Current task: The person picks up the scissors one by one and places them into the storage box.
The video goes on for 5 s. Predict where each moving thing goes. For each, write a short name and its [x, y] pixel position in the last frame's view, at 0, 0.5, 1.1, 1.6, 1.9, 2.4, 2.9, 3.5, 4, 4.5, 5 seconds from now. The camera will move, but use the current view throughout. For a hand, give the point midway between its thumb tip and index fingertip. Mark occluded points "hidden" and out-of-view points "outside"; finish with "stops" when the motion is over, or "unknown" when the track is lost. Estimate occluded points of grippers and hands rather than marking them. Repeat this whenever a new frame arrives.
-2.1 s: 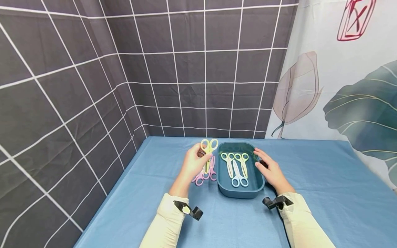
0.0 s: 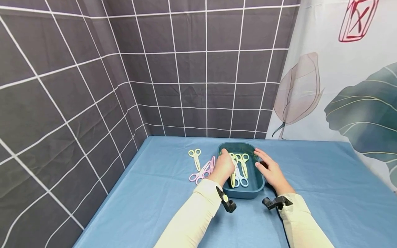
left hand: [230, 158] [232, 159] [239, 164] [248, 170] [246, 172] [243, 173] [241, 172] [215, 159] [199, 166] [196, 168] [194, 170]

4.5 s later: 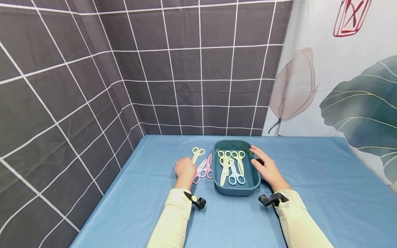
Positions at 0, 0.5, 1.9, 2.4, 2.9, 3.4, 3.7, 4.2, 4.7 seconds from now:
yellow scissors: [196, 156] [194, 155] [240, 164] [242, 169] [245, 170] stops
left hand: [192, 166] [191, 169] [242, 178] [246, 183] [251, 183] [245, 166] [228, 156] [204, 151] [201, 160]

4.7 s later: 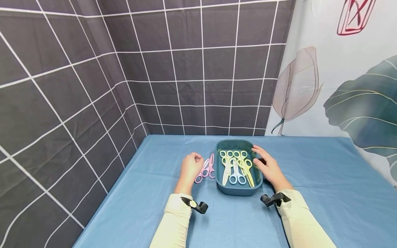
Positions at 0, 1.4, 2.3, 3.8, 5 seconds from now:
pink scissors: [202, 170] [200, 170] [198, 167] [201, 158] [224, 155]
left hand: [204, 159] [203, 173] [200, 170] [203, 159] [229, 156]

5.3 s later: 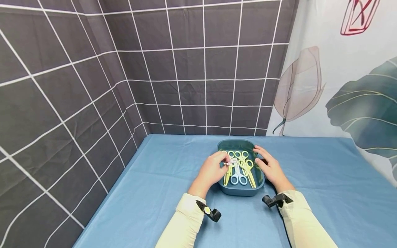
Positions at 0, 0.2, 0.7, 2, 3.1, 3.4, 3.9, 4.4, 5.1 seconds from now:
pink scissors: [229, 164] [229, 165] [229, 170] [236, 181] stops
pink scissors: hidden hidden hidden hidden [213, 169] [213, 168] [208, 168] [205, 171] [204, 158]
left hand: [230, 165] [230, 167] [230, 172] [235, 172] [213, 170] [215, 167] [209, 168] [206, 173] [207, 158]

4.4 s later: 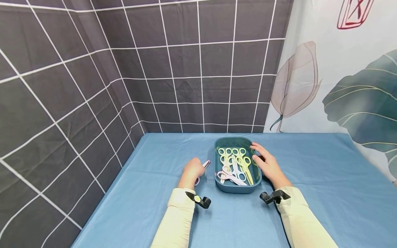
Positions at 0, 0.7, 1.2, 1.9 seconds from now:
pink scissors: [203, 169] [201, 156] [213, 149] [240, 167]
left hand: [203, 171] [205, 155] [215, 149] [244, 165]

